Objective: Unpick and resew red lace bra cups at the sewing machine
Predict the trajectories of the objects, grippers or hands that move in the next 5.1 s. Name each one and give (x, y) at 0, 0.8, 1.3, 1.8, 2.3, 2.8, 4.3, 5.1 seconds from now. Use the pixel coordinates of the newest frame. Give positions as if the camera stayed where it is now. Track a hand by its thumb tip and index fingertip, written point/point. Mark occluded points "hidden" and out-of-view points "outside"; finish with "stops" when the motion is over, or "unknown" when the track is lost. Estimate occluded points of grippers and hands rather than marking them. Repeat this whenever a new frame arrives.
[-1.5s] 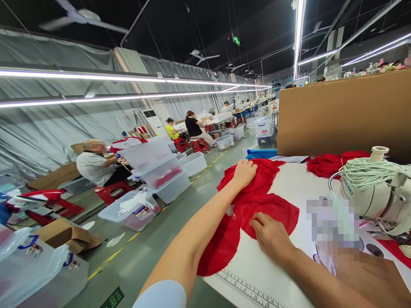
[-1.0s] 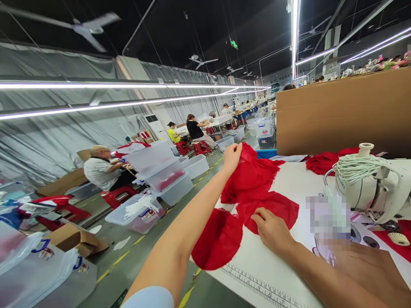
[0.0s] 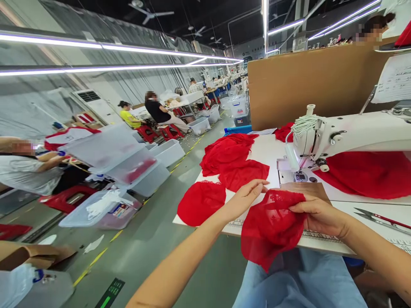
red lace bra cup: (272, 226) (282, 216) (283, 212) (277, 211) (279, 210) (278, 216) (282, 219) (287, 214)
left hand: (265, 188)/(269, 189) (258, 199)/(253, 199) (255, 211)/(254, 192) (255, 197)/(256, 197) (243, 195)/(250, 196) (262, 207)/(262, 202) (253, 211)/(259, 200) (217, 189)/(218, 187)
right hand: (288, 208)/(275, 197) (298, 196)/(294, 186) (319, 196)/(310, 193) (301, 222)/(288, 219) (328, 208)/(318, 200) (287, 204)/(279, 204) (280, 196)/(278, 189) (267, 218)/(262, 221)

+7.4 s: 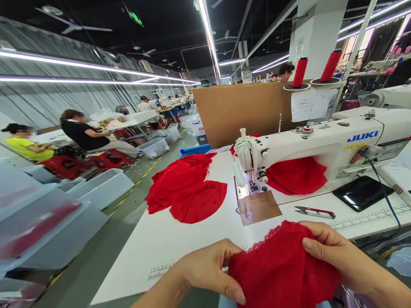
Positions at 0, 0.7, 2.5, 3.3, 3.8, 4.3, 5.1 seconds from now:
red lace bra cup: (283, 267) (318, 245) (318, 200) (319, 199) (320, 198) (314, 190) (321, 197)
left hand: outside/(238, 290) (309, 280)/(283, 212) (310, 217)/(313, 190) (280, 199)/(272, 181) (278, 190)/(271, 181) (283, 185)/(280, 185) (302, 199)/(309, 194)

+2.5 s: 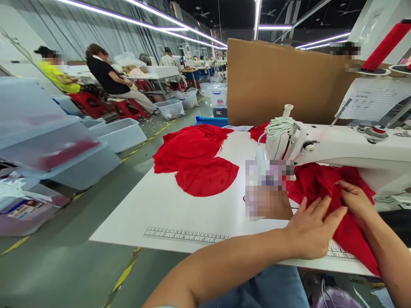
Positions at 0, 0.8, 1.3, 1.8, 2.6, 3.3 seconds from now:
red lace bra cup: (344, 221) (348, 221) (351, 221) (341, 207) (350, 219) (360, 222)
left hand: (327, 235)/(342, 207) (295, 203)/(290, 180) (296, 193)/(289, 180) (304, 189)/(298, 187) (325, 213)/(334, 209) (295, 191)/(295, 177)

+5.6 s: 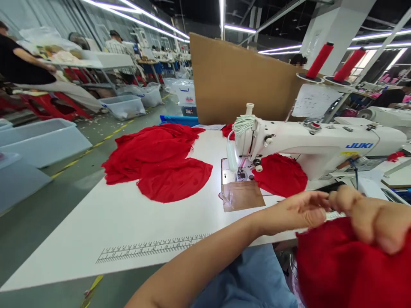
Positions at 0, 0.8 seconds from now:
red lace bra cup: (350, 267) (299, 247)
left hand: (338, 213)/(338, 197) (316, 234)/(309, 226)
right hand: (396, 228)/(349, 230) (337, 213)/(313, 215)

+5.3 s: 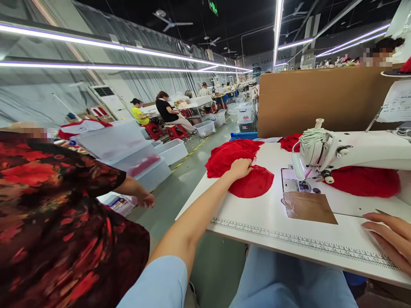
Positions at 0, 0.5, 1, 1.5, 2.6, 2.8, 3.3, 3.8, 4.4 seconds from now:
red lace bra cup: (251, 182) (252, 197) (238, 196) (221, 196) stops
red lace bra cup: hidden hidden hidden (233, 155) (244, 154) (265, 183) (279, 209) (269, 198) (270, 199)
left hand: (251, 169)/(251, 169) (256, 180)/(248, 181) (233, 186)/(229, 185) (224, 163)/(221, 165) (250, 142)/(245, 148) (269, 154)/(260, 159) (275, 185)/(266, 186) (259, 183)/(258, 182) (255, 185)/(254, 182)
right hand: (372, 236)/(358, 226) (294, 226)/(283, 223) (263, 222)/(254, 212) (266, 214)/(257, 209) (267, 203)/(267, 193) (272, 195)/(271, 178) (298, 199)/(289, 201) (314, 199)/(311, 193) (289, 237)/(280, 230)

